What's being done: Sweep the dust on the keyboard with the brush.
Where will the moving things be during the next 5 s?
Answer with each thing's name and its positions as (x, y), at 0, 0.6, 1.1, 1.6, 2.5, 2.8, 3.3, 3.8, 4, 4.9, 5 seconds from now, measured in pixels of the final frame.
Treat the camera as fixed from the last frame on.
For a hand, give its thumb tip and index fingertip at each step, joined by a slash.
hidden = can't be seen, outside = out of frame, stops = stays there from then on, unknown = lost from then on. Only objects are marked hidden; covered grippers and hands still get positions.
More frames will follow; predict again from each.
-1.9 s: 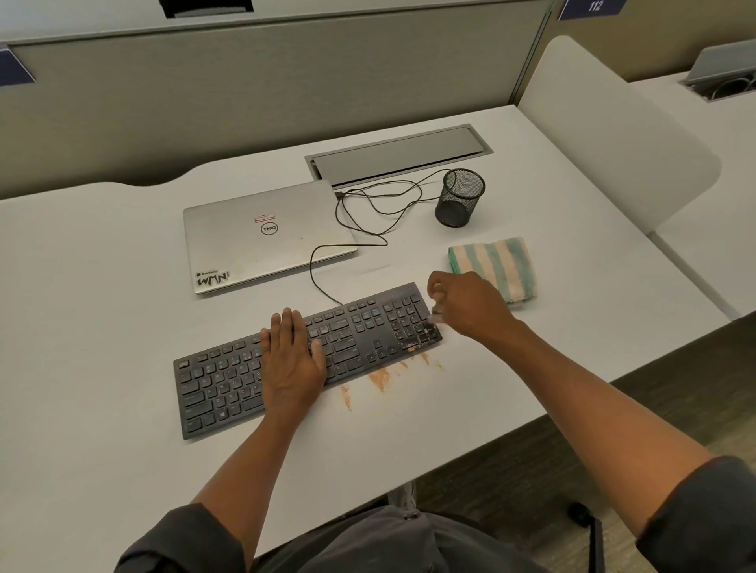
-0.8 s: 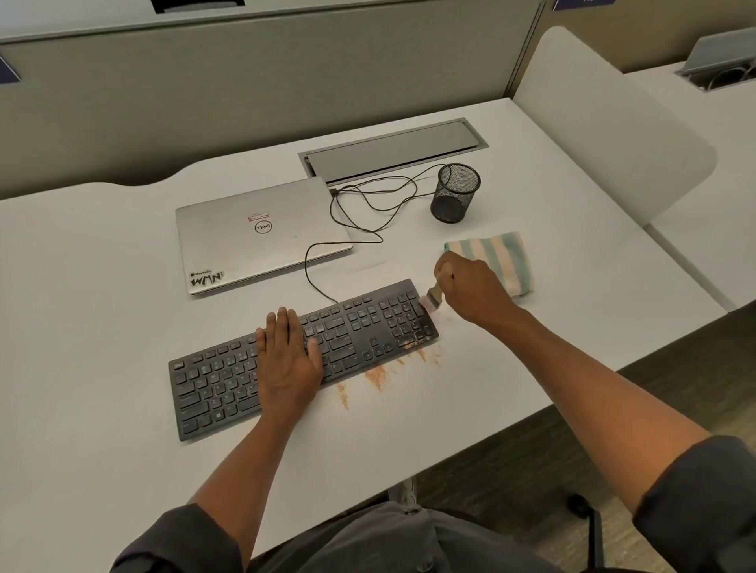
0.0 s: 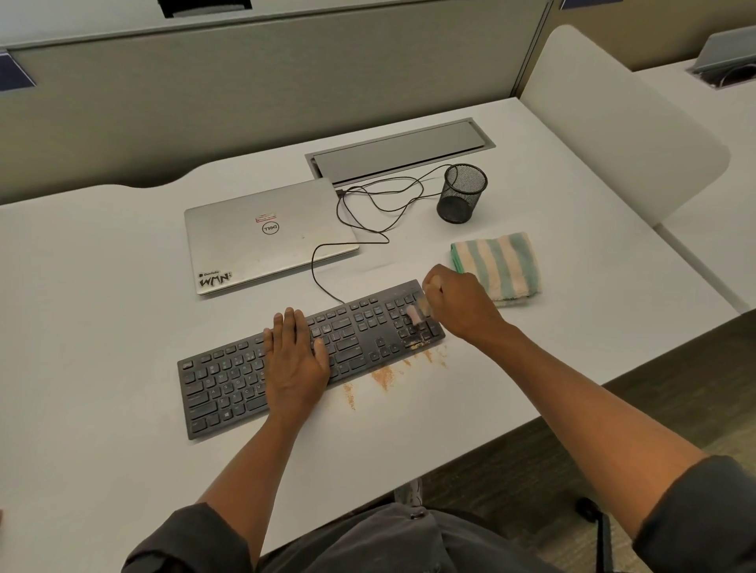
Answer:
small wooden brush with pink bristles: (424, 302) (416, 315) (407, 321) (414, 322) (424, 294) (432, 317) (423, 324) (436, 340) (448, 330) (438, 301) (436, 314)
right hand: (433, 281)/(429, 293) (419, 291)/(420, 303) (415, 297)/(418, 309) (418, 300)/(416, 312) (434, 282)/(425, 291) (439, 292)/(435, 300) (433, 305)/(425, 318) (451, 331)/(443, 333) (461, 321)/(453, 324) (449, 293)/(441, 298) (445, 295)/(439, 307)

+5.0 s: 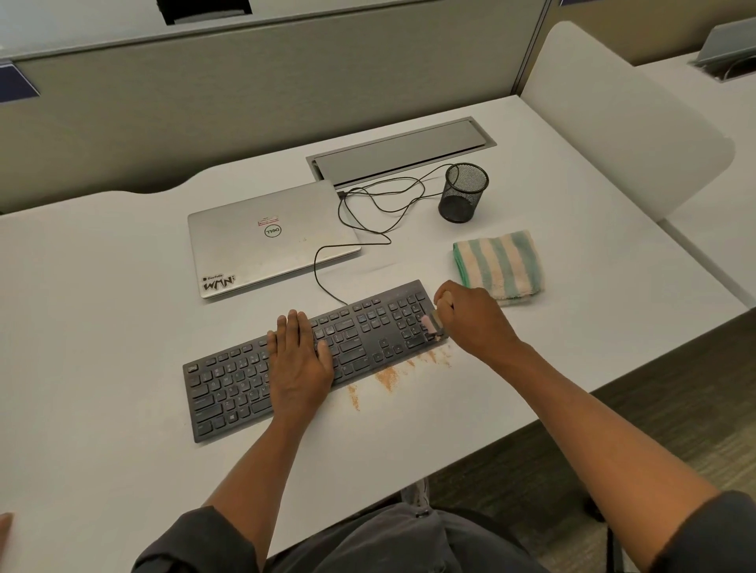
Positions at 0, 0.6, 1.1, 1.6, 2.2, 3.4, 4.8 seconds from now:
small wooden brush with pink bristles: (438, 314) (450, 316) (460, 311) (455, 327) (417, 315) (411, 287) (421, 277)
right hand: (447, 295)/(442, 307) (457, 293)/(453, 305) (462, 303)/(461, 307) (462, 305)/(454, 318) (427, 300)/(418, 308) (418, 276)/(414, 283) (419, 269)/(423, 275)

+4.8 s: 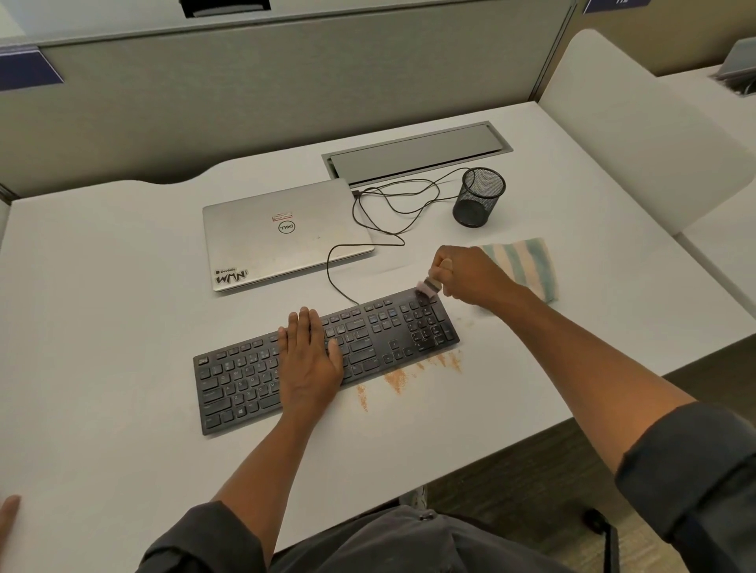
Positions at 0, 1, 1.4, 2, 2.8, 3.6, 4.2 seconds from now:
small wooden brush with pink bristles: (436, 280) (442, 296) (433, 293) (421, 319) (427, 312) (438, 317) (435, 313)
right hand: (435, 273)/(439, 279) (445, 280)/(449, 299) (435, 280)/(436, 291) (424, 302)/(426, 319) (427, 292)/(429, 303) (432, 308)/(432, 311) (434, 297)/(437, 311)

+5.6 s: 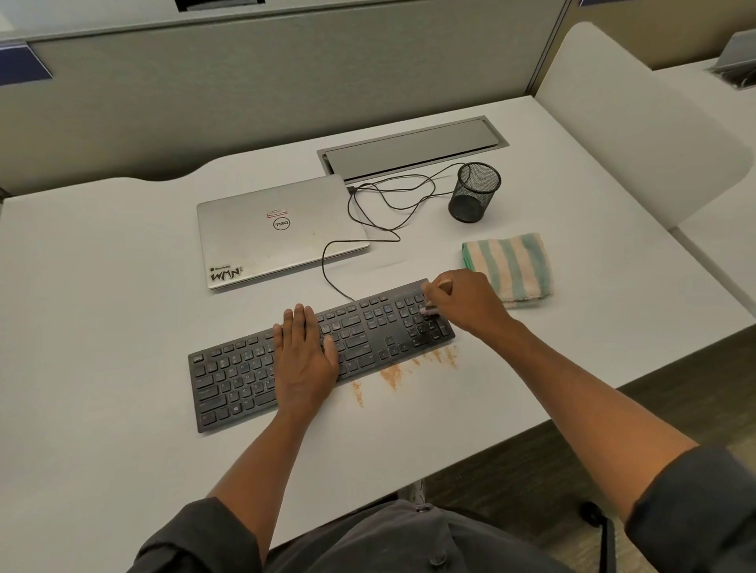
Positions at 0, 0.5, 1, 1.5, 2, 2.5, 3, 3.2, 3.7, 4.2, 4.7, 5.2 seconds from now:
small wooden brush with pink bristles: (433, 299) (424, 302) (414, 311) (401, 310) (368, 322) (349, 342) (349, 349) (341, 345) (318, 350) (277, 348) (254, 349) (258, 365)
left hand: (326, 337)/(304, 311) (326, 337)/(304, 310) (326, 337)/(304, 309) (327, 336)/(304, 308) (323, 338)/(302, 311) (294, 349)/(281, 318) (285, 356)/(274, 323) (279, 359)/(269, 327) (256, 368)/(242, 335) (226, 378)/(213, 345) (217, 380)/(209, 345) (217, 381)/(209, 344)
right hand: (426, 284)/(432, 304) (416, 297)/(429, 314) (407, 300)/(425, 322) (395, 308)/(393, 316) (359, 321)/(358, 324) (348, 323)/(354, 349) (351, 323)/(357, 342) (346, 326)/(347, 343) (322, 330)/(327, 351) (284, 333)/(285, 348) (257, 332)/(258, 348) (258, 336)/(259, 351)

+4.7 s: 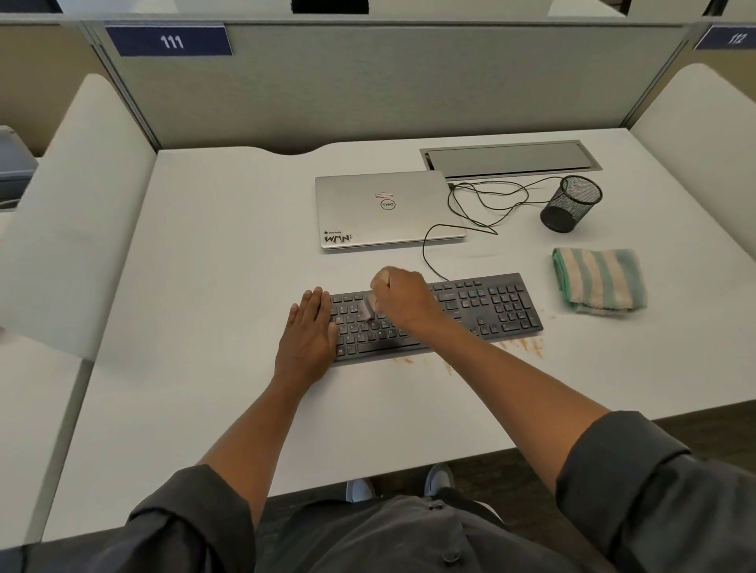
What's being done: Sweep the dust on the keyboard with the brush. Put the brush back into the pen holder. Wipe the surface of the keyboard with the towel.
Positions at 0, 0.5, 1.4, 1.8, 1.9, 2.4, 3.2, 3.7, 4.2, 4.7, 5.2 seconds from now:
small wooden brush with pink bristles: (374, 298) (375, 313) (391, 305) (453, 285) (473, 279) (534, 253) (524, 248) stops
green and cream striped towel: (599, 280) (599, 280) (599, 280) (599, 280) (599, 280) (599, 280) (599, 280) (599, 280) (600, 281) (597, 279) (596, 260)
left hand: (330, 323)/(323, 293) (330, 323)/(323, 293) (348, 315)/(341, 287) (426, 287)/(420, 272) (456, 280)/(448, 274) (544, 256)/(538, 266) (534, 244)/(528, 260) (532, 241)/(525, 248) (598, 274)/(587, 257) (597, 275)/(585, 260) (585, 261)/(576, 250)
right hand: (383, 282)/(377, 298) (381, 286)/(377, 301) (400, 282)/(392, 297) (473, 269)/(466, 274) (493, 263)/(487, 267) (548, 221)/(543, 238) (542, 240)/(537, 244) (560, 237)/(552, 235) (604, 253)/(623, 240) (606, 268)/(633, 271) (602, 240)/(605, 241)

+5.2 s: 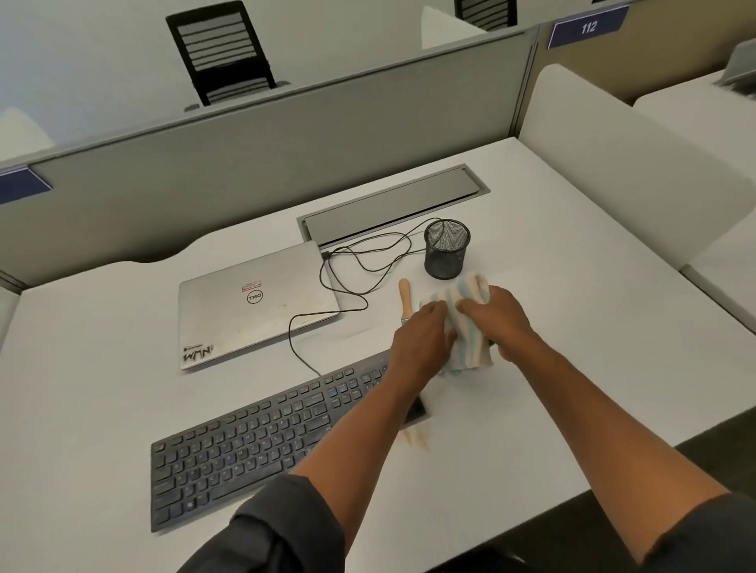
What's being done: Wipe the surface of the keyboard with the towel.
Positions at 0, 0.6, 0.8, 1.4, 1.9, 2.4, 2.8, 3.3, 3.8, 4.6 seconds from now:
green and cream striped towel: (458, 325) (308, 398) (308, 406) (250, 432) (194, 445) (186, 463) (210, 454) (239, 454) (198, 465) (206, 442)
left hand: (447, 329)/(439, 315) (269, 431)/(273, 394) (218, 449)/(202, 402) (188, 518)/(140, 447) (175, 520)/(137, 453) (175, 517)/(142, 453) (181, 522)/(135, 455) (183, 522)/(136, 455) (180, 520)/(142, 454) (176, 522)/(137, 456)
right hand: (456, 303)/(467, 297) (294, 437)/(299, 409) (275, 456)/(298, 415) (204, 472)/(228, 405) (152, 487)/(165, 440) (156, 508)/(156, 462) (198, 493)/(180, 457) (252, 485)/(214, 468) (193, 515)/(176, 477) (201, 461)/(187, 426)

